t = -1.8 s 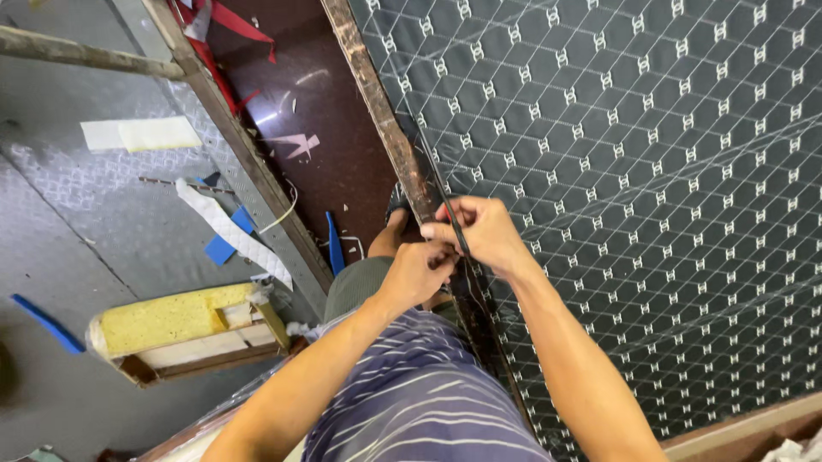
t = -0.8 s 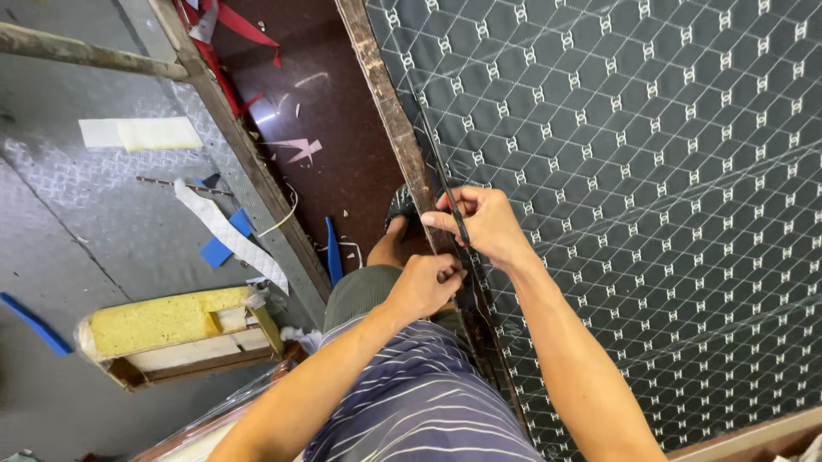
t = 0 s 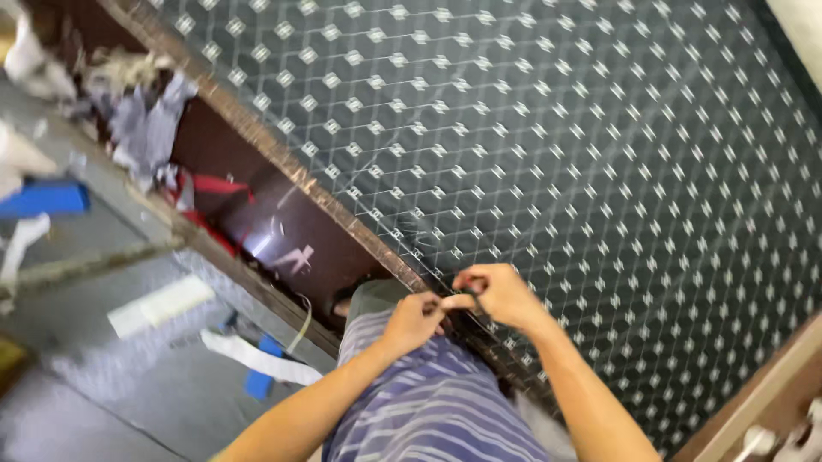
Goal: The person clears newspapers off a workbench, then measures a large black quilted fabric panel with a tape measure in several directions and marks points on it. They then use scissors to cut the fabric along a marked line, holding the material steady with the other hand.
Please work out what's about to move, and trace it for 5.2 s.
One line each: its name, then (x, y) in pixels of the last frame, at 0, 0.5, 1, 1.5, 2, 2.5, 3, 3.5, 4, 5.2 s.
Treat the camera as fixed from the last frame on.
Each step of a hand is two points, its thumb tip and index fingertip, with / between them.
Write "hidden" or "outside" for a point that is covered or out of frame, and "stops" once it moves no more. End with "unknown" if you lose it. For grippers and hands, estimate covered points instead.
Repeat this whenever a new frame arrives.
scissors with red and black handles: (457, 286) (436, 338) (324, 295) (295, 260) (298, 250) (295, 253) (308, 238) (329, 217) (354, 190) (437, 104)
large black quilted fabric panel: (552, 167) (552, 167) (437, 160) (380, 139) (370, 145) (376, 153) (378, 148) (385, 144) stops
left hand: (446, 304)/(445, 306) (354, 203)/(359, 196) (329, 187)/(335, 178) (320, 189)/(329, 185) (317, 188)/(327, 187) (314, 190)/(324, 188) (312, 190)/(322, 189) stops
right hand: (448, 301)/(461, 290) (411, 377)/(414, 372) (289, 327)/(299, 321) (246, 266)/(271, 267) (243, 251)/(270, 262) (246, 251)/(267, 262) (264, 234)/(283, 245) (286, 214)/(304, 224) (316, 186)/(328, 197) (398, 102)/(405, 118)

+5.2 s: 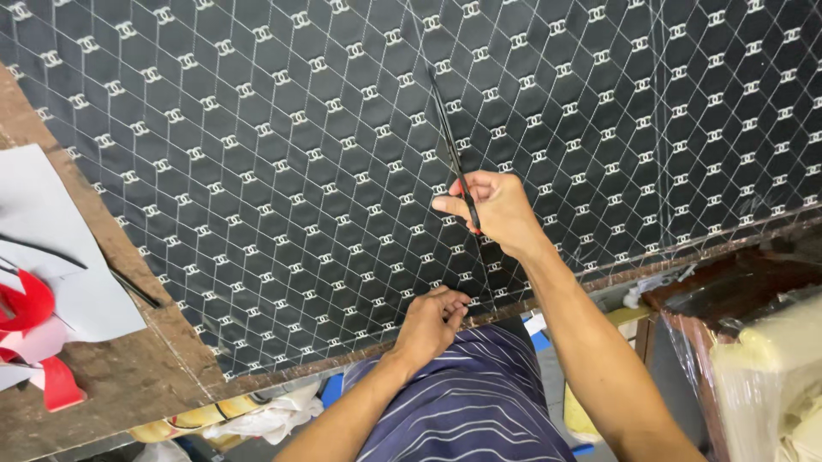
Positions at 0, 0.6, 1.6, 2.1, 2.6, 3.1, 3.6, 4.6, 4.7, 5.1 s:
scissors with red and black handles: (456, 160) (439, 97) outside outside (651, 206) (692, 289) (623, 290) (656, 294) stops
large black quilted fabric panel: (417, 160) (411, 151) (416, 144) (421, 134) (516, 136) stops
narrow black fabric offcut with white backing: hidden hidden hidden hidden (593, 278) (646, 278) (479, 353) hidden hidden hidden
left hand: (463, 311)/(467, 300) (463, 310)/(467, 301) (463, 312)/(467, 303) (462, 309)/(466, 301) (554, 307)/(560, 276) (598, 322)/(616, 302) (463, 380)/(461, 373) (647, 230)/(634, 185) (643, 232)/(631, 187) (640, 236)/(632, 191)
right hand: (438, 206)/(452, 201) (415, 138)/(432, 137) outside/(397, 8) (372, 3)/(398, 20) (626, 250)/(627, 240) (692, 336)/(686, 320) (644, 339)/(642, 320) (653, 337)/(648, 324) (648, 337)/(644, 323) (644, 335)/(642, 322)

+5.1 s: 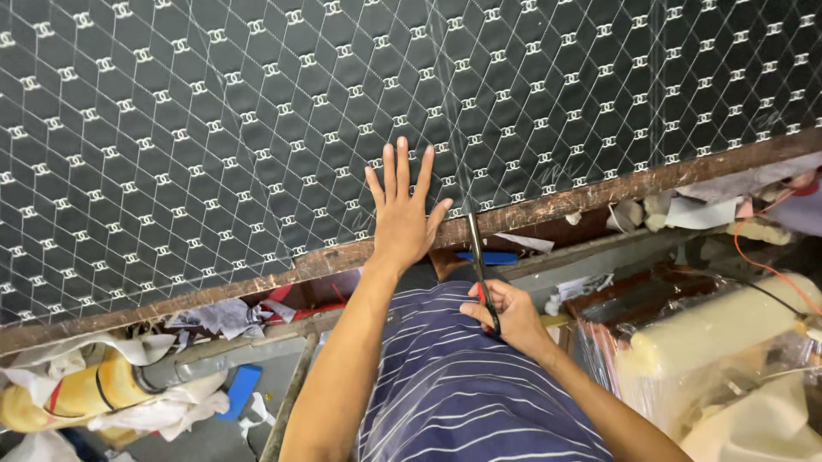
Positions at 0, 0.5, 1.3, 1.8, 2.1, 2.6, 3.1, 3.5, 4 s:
scissors with red and black handles: (480, 269) (481, 273) (477, 253) (470, 225) (469, 210) (463, 180) (456, 144) (447, 98) (435, 37)
left hand: (450, 201)/(429, 149) (451, 211)/(429, 150) (451, 214)/(428, 150) (451, 216)/(427, 149) (451, 216)/(427, 148) (447, 220)/(429, 152) (452, 219)/(430, 155) (453, 221)/(430, 160) (452, 227)/(428, 162)
right hand: (465, 310)/(470, 299) (464, 310)/(472, 296) (456, 288)/(467, 276) (451, 261)/(462, 250) (447, 246)/(459, 237) (442, 213)/(452, 205) (435, 178)/(447, 170) (426, 137)/(439, 132) (412, 79)/(426, 79)

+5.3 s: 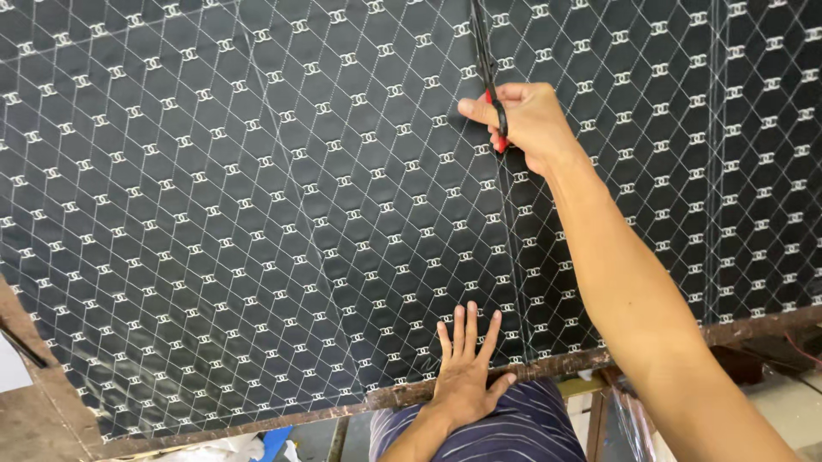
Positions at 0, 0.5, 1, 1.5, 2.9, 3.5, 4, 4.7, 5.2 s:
scissors with red and black handles: (489, 80) (486, 65) (488, 65) (567, 412) (535, 382) (535, 364) (532, 349) (528, 307) (520, 259)
thin black fabric strip: hidden hidden hidden hidden hidden hidden (521, 336) (515, 315) (512, 322)
left hand: (515, 379)/(495, 313) (516, 379)/(495, 313) (513, 371)/(494, 308) (515, 368)/(524, 332) (524, 361)/(521, 358) (521, 362)/(517, 359) (520, 365)/(518, 360) (518, 368)/(515, 367) (516, 371)/(515, 367)
right hand: (463, 105)/(480, 112) (459, 87)/(473, 92) (457, 85)/(475, 93) (563, 452)/(566, 437) (520, 423)/(528, 408) (521, 403)/(527, 389) (519, 384)/(521, 368) (511, 341)/(518, 330) (504, 298)/(513, 290)

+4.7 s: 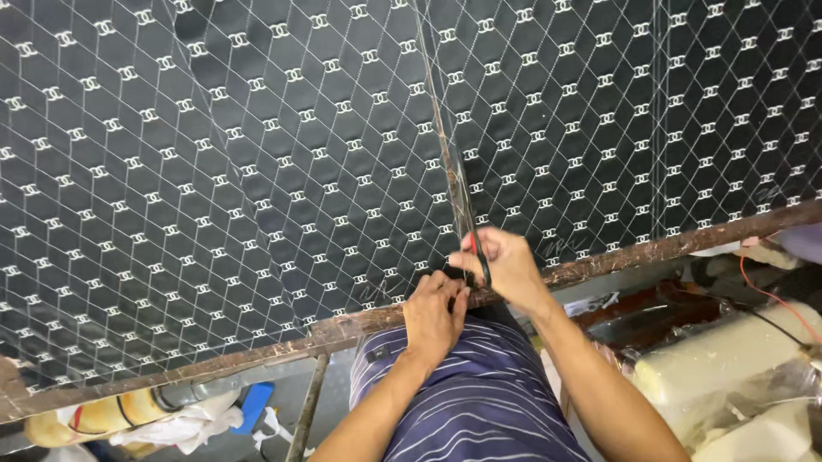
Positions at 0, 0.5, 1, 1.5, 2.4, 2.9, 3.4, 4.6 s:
scissors with red and black handles: (471, 225) (459, 170) (451, 118) (443, 76) outside outside outside (655, 302)
thin black fabric strip: (461, 237) (453, 228) (450, 211) (444, 188) (437, 165) (435, 153) (435, 147) (656, 210)
left hand: (465, 290)/(461, 291) (463, 295)/(463, 291) (463, 295)/(462, 296) (461, 297)/(458, 304) (461, 301)/(457, 308) (462, 302)/(456, 310) (462, 301)/(457, 308) (621, 231)/(613, 183)
right hand: (454, 260)/(463, 250) (443, 212)/(453, 204) (432, 159)/(444, 155) (422, 117)/(435, 115) (399, 21)/(416, 30) outside outside (652, 349)/(653, 336)

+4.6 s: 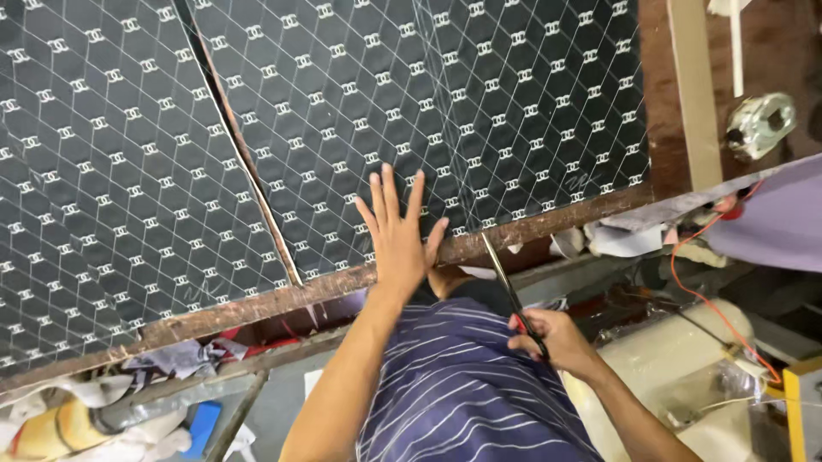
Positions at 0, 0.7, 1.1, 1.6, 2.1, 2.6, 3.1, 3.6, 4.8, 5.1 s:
scissors with red and black handles: (514, 298) (486, 285) (485, 283) (485, 285) (484, 279) (483, 281) (484, 282) (481, 271) (474, 244) (473, 241)
left hand: (445, 224)/(419, 176) (453, 236)/(413, 176) (455, 237)/(413, 176) unknown
right hand: (509, 346)/(513, 332) (472, 326)/(480, 309) (470, 321)/(480, 307) (469, 322)/(482, 311) (466, 317)/(476, 302) (466, 321)/(478, 304) (467, 319)/(479, 308) (463, 311)/(476, 298) (456, 279)/(468, 269) (456, 277)/(467, 268)

